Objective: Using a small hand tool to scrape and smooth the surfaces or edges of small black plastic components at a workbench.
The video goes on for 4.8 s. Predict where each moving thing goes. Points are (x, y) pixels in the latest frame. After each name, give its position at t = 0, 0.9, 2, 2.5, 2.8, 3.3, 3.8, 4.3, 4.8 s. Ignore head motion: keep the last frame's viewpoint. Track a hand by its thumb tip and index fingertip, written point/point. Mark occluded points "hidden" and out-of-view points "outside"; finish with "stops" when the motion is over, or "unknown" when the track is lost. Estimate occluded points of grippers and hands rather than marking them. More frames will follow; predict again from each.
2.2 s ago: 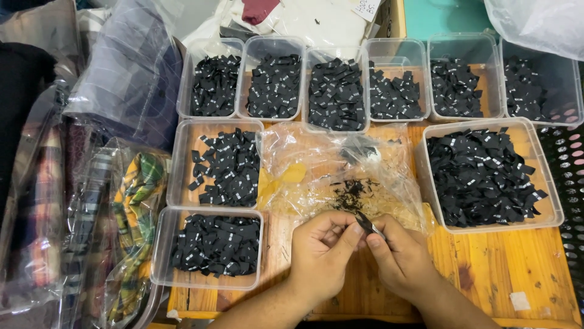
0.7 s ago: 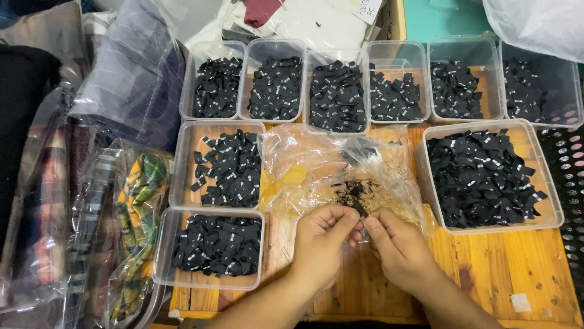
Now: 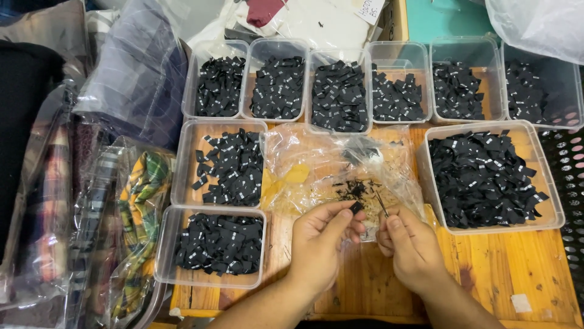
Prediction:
small black thread snips: (384, 210) (399, 223) (368, 225) (370, 226) (371, 221) (369, 223) (380, 218) (404, 230) (399, 233)
small black tag: (356, 207) (365, 213) (351, 212) (352, 213) (353, 211) (352, 211) (358, 213) (367, 234) (367, 225)
left hand: (348, 215)/(355, 203) (363, 220)/(366, 212) (350, 216)/(351, 212) (352, 216)/(352, 212) (350, 216)/(350, 212) (352, 216)/(353, 212) (359, 220)/(359, 211) (373, 242)/(373, 209) (363, 233)/(362, 200)
right hand: (392, 218)/(383, 235) (385, 223)/(381, 207) (372, 233)/(369, 236) (372, 232)/(368, 235) (375, 231)/(370, 235) (374, 233)/(370, 236) (389, 226)/(378, 234) (385, 230)/(382, 230) (380, 232)/(379, 233)

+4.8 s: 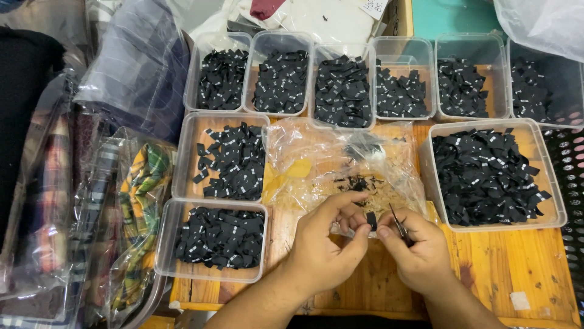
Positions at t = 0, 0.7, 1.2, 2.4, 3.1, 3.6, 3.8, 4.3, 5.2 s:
small black thread snips: (401, 229) (409, 227) (404, 219) (399, 225) (394, 227) (404, 220) (403, 221) (406, 220) (375, 222)
small black tag: (371, 221) (382, 235) (383, 229) (370, 220) (371, 224) (375, 224) (374, 218) (374, 222) (358, 210)
left hand: (367, 229)/(366, 196) (375, 240)/(380, 204) (376, 233)/(376, 204) (367, 220)/(365, 208) (374, 229)/(379, 214) (370, 227)/(365, 222) (370, 225)/(364, 220) (371, 227)/(372, 214) (355, 215)/(358, 214)

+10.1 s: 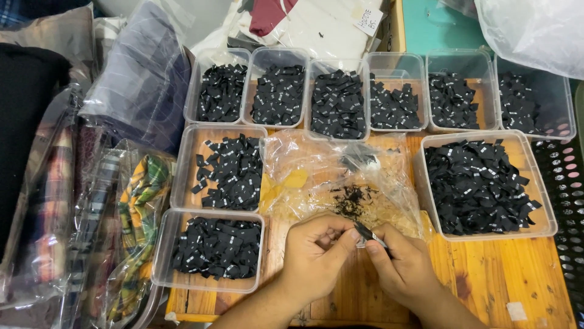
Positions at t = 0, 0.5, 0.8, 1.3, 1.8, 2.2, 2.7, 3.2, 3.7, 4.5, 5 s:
small black thread snips: (370, 236) (370, 237) (366, 223) (377, 218) (397, 232) (392, 229) (397, 231) (400, 231) (400, 228) (390, 239) (396, 233)
small black tag: (356, 227) (355, 227) (355, 219) (353, 217) (363, 234) (362, 227) (367, 241) (369, 241) (370, 235) (368, 249) (364, 238)
left hand: (356, 231)/(358, 231) (355, 230)/(356, 230) (353, 225)/(354, 226) (351, 225)/(354, 214) (363, 239)/(369, 213) (358, 234)/(360, 204) (358, 246)/(360, 203) (372, 249)/(372, 218) (367, 238)/(368, 240) (364, 253)/(364, 254) (371, 242)/(371, 234)
right hand: (372, 244)/(372, 249) (370, 241)/(372, 248) (374, 231)/(378, 253) (386, 227)/(379, 244) (376, 232)/(375, 229) (372, 232)/(371, 234) (381, 239)/(376, 240) (380, 238)/(380, 242) (386, 236)/(378, 238) (375, 247)/(375, 249) (377, 237)/(377, 243)

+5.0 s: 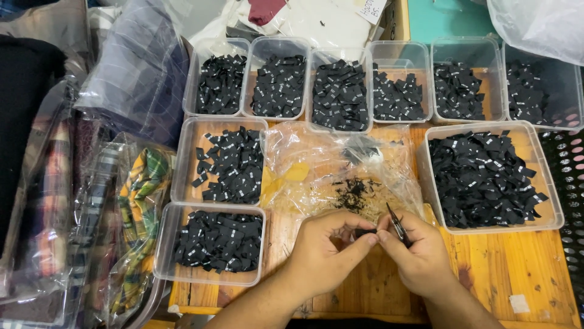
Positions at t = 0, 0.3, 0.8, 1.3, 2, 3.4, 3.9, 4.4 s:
small black thread snips: (399, 228) (399, 227) (397, 227) (393, 221) (376, 236) (375, 239) (375, 237) (376, 222)
small black tag: (367, 232) (367, 231) (373, 236) (362, 228) (353, 231) (357, 234) (357, 230) (354, 215)
left hand: (374, 237)/(374, 229) (372, 234)/(372, 230) (372, 238)/(372, 238) (360, 229)/(360, 227) (353, 232)/(353, 232) (358, 235)/(358, 239) (360, 233)/(357, 234) (355, 222)/(352, 213)
right hand: (380, 231)/(380, 237) (380, 230)/(379, 233) (379, 235)/(381, 243) (400, 226)/(377, 234) (377, 246)/(370, 237) (374, 249)/(371, 239) (375, 245)/(370, 239) (382, 232)/(373, 235)

